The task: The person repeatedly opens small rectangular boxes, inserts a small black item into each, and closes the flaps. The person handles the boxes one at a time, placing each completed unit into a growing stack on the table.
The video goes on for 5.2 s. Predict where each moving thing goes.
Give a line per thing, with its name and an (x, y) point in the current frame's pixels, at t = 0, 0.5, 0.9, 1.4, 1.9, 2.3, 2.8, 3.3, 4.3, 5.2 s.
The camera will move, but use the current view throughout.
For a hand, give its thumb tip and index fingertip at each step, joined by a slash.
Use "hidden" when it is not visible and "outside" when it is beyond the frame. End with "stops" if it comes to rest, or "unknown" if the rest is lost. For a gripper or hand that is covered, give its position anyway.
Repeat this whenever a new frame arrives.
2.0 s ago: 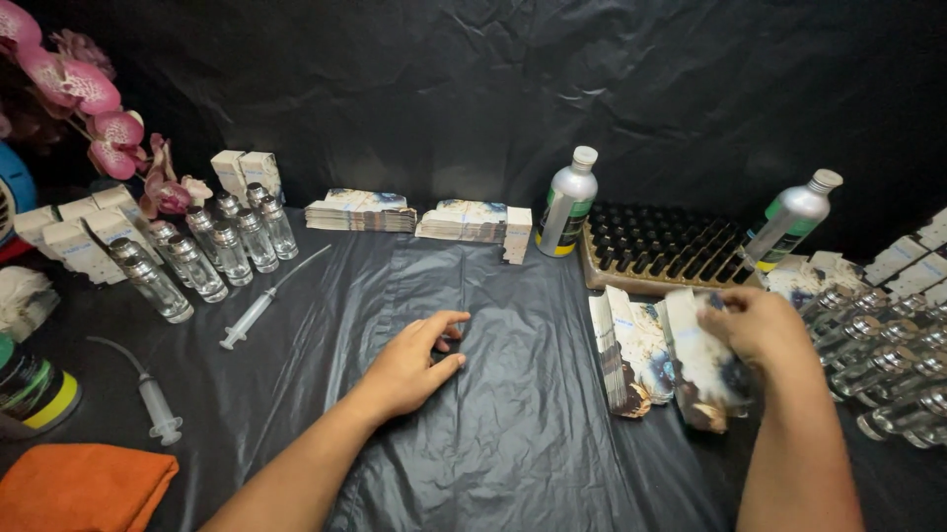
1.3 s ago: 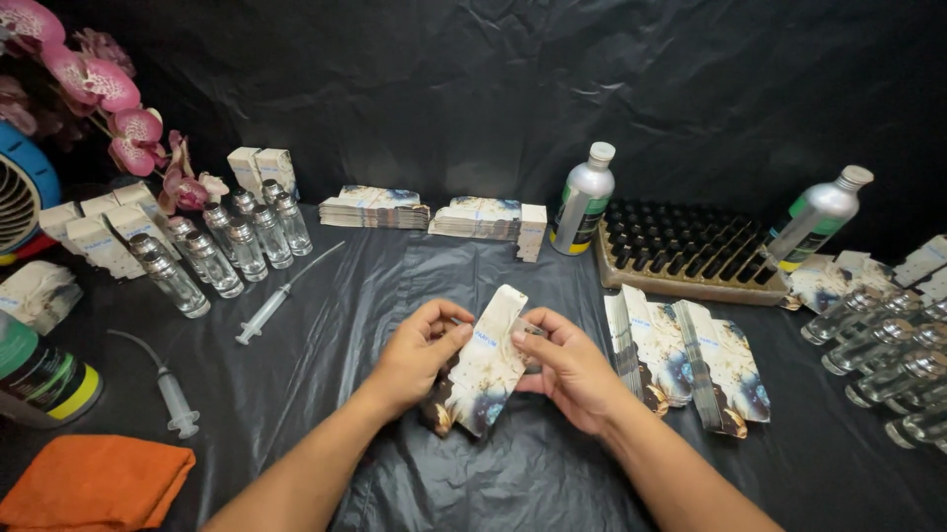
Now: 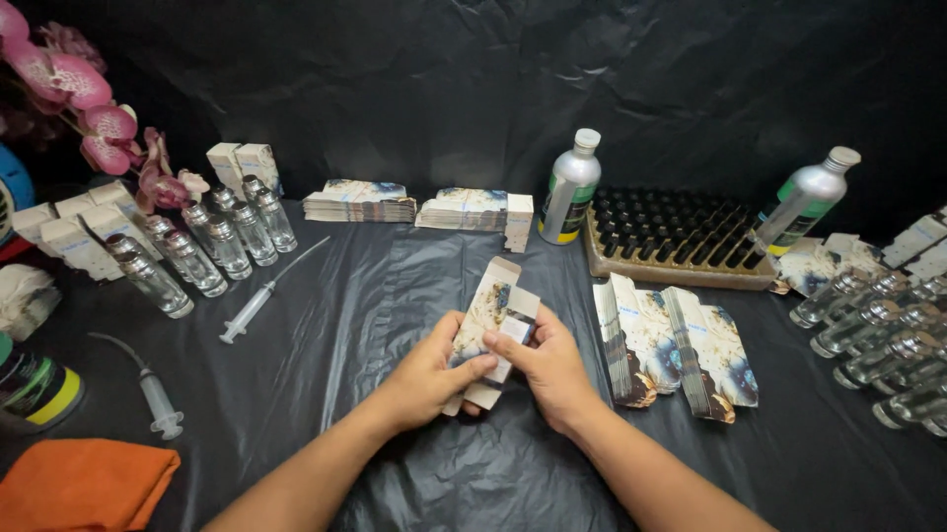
left hand: (493, 361)/(488, 339) (490, 355)/(490, 356) (497, 374)/(495, 375) (487, 362)/(487, 359) (489, 359)/(489, 356) (488, 362)/(492, 358) (490, 368)/(494, 357) (469, 360)/(466, 336) (478, 352)/(472, 357) (478, 366)/(488, 367)
right hand: (485, 335)/(499, 311) (477, 337)/(484, 332) (510, 308)/(511, 303) (489, 348)/(481, 334) (489, 344)/(482, 329) (485, 349)/(478, 332) (480, 336)/(485, 329) (508, 315)/(515, 308) (490, 343)/(485, 332) (506, 329)/(503, 320)

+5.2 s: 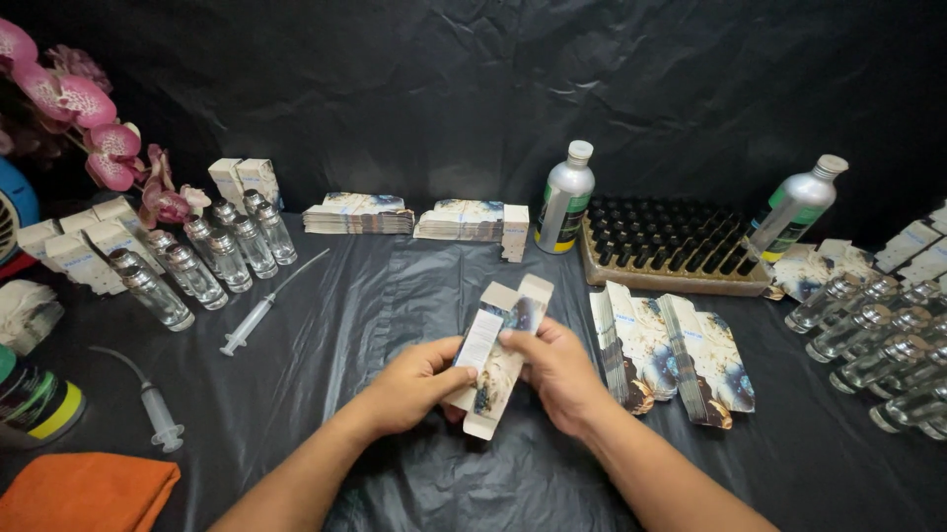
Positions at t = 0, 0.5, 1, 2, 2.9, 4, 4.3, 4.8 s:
small floral-print cardboard box: (499, 355) (498, 358) (502, 366) (490, 366) (504, 399) stops
left hand: (475, 373)/(485, 374) (480, 369)/(469, 362) (486, 381)/(477, 366) (482, 373)/(478, 299) (497, 401)/(509, 351) stops
right hand: (502, 336)/(499, 327) (520, 315)/(510, 304) (516, 321)/(507, 301) (503, 339)/(486, 314) (517, 315)/(517, 317) (512, 320)/(506, 314) stops

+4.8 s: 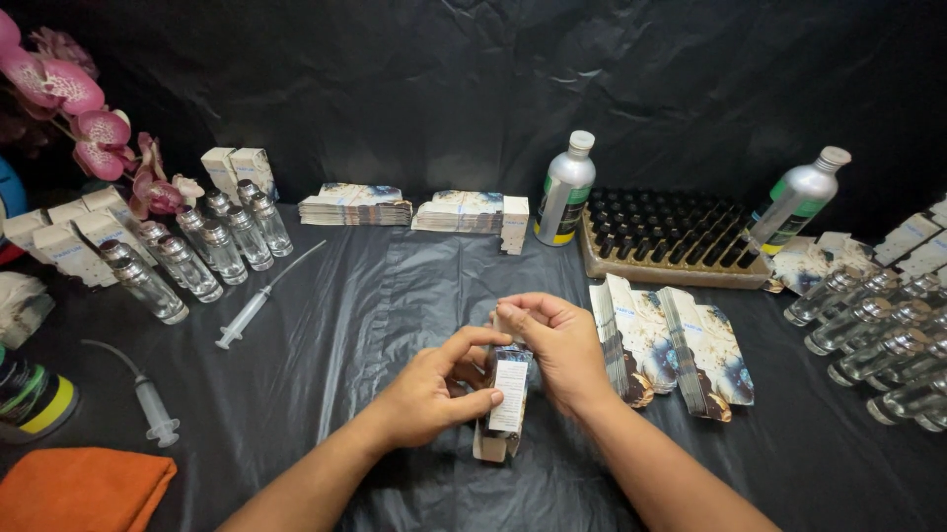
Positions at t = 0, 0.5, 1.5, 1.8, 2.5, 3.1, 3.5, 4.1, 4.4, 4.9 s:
small floral-print cardboard box: (505, 393) (503, 391) (492, 379) (491, 379) (487, 380) (473, 343) (496, 344) (499, 369) (494, 368) (498, 397)
left hand: (497, 397)/(510, 346) (495, 396)/(506, 344) (482, 380)/(488, 331) (481, 378)/(483, 329) (479, 376)/(475, 325) (460, 337)/(459, 296) (491, 396)/(471, 320) (485, 376)/(485, 315) (484, 381)/(494, 319) (488, 404)/(511, 355)
right hand: (503, 310)/(501, 306) (502, 312)/(498, 305) (512, 321)/(488, 313) (512, 323)/(488, 313) (511, 331)/(488, 324) (477, 376)/(492, 294) (515, 317)/(565, 253) (503, 339)/(497, 330) (500, 338)/(496, 322) (516, 316)/(501, 319)

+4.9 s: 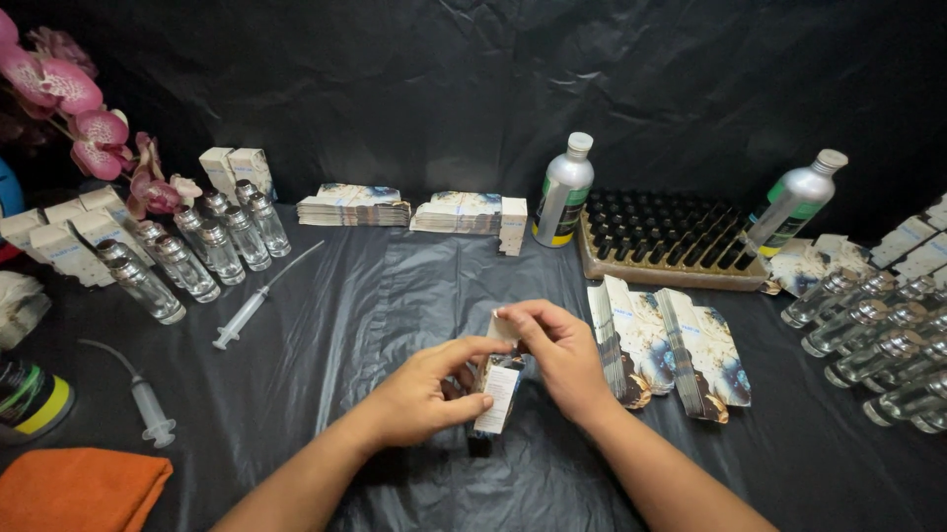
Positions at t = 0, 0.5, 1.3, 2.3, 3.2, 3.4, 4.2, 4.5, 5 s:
small floral-print cardboard box: (496, 396) (497, 391) (498, 394) (498, 400) (497, 393) (496, 392) (486, 371) (485, 367) (481, 360)
left hand: (486, 403)/(509, 354) (486, 398)/(509, 350) (490, 400)/(511, 352) (489, 405)/(515, 355) (487, 400)/(509, 347) (485, 398)/(507, 344) (476, 388)/(483, 319) (477, 381)/(470, 303) (479, 372)/(469, 304)
right hand: (514, 315)/(499, 318) (507, 317)/(501, 305) (508, 319)/(500, 310) (506, 322)/(499, 316) (511, 321)/(496, 307) (514, 321)/(494, 303) (508, 330)/(500, 278) (507, 327)/(504, 275) (493, 337)/(503, 272)

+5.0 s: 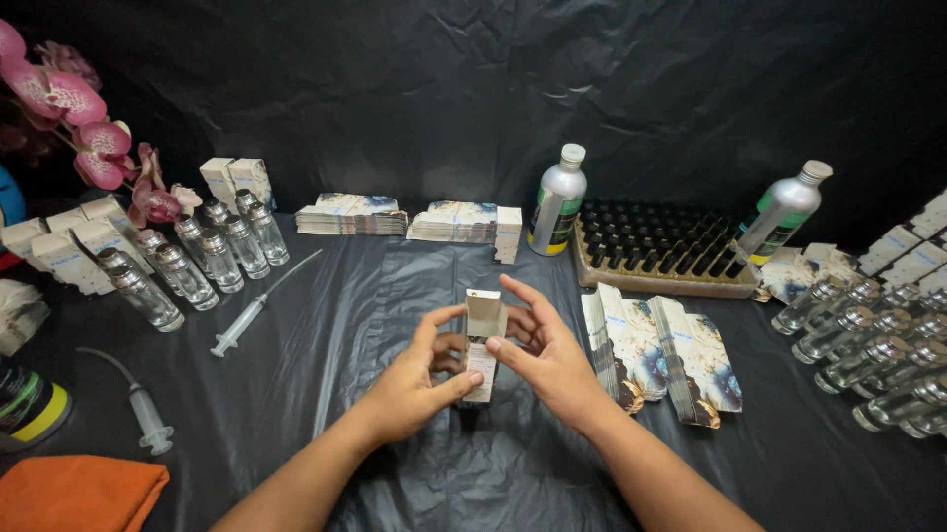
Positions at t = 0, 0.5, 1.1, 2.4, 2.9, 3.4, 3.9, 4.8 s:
small floral-print cardboard box: (479, 365) (476, 356) (468, 350) (468, 332) (466, 343) (459, 338) (467, 347) (471, 355)
small glass vial with black cap: hidden hidden hidden (527, 253) (469, 303) hidden hidden hidden
left hand: (477, 377)/(467, 310) (472, 370)/(467, 319) (465, 364)/(461, 315) (468, 345)/(457, 293) (469, 357)/(463, 304) (464, 352)/(457, 301) (467, 358)/(467, 302) (472, 363)/(457, 309)
right hand: (491, 343)/(501, 279) (524, 314)/(531, 253) (752, 219)/(746, 206) (550, 233)/(550, 208) (474, 290)/(478, 272) (464, 308)/(467, 274) (475, 339)/(479, 311) (487, 303)/(482, 293)

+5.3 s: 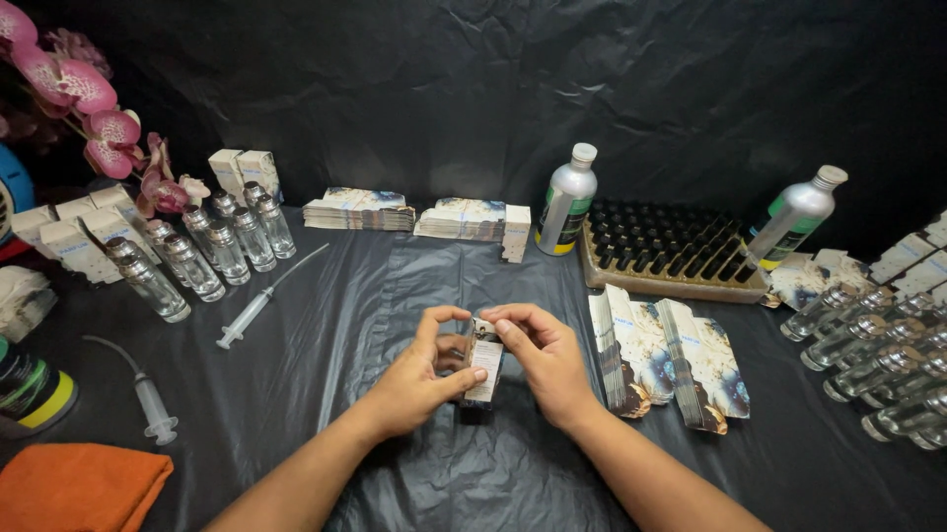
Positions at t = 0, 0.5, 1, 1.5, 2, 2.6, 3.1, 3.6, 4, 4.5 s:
small floral-print cardboard box: (481, 366) (481, 363) (474, 350) (464, 330) (473, 336) (418, 290) (456, 232) (472, 223) stops
left hand: (481, 375)/(468, 318) (482, 368)/(479, 325) (470, 355)/(456, 305) (467, 350)/(447, 287) (460, 362)/(449, 312) (411, 308)/(389, 262) (454, 238)/(452, 201) (469, 231)/(466, 193) (468, 241)/(457, 190) (469, 246)/(461, 202)
right hand: (498, 320)/(490, 315) (501, 318)/(489, 313) (485, 344)/(491, 298) (451, 378)/(484, 331) (502, 351)/(489, 310) (501, 332)/(503, 307) stops

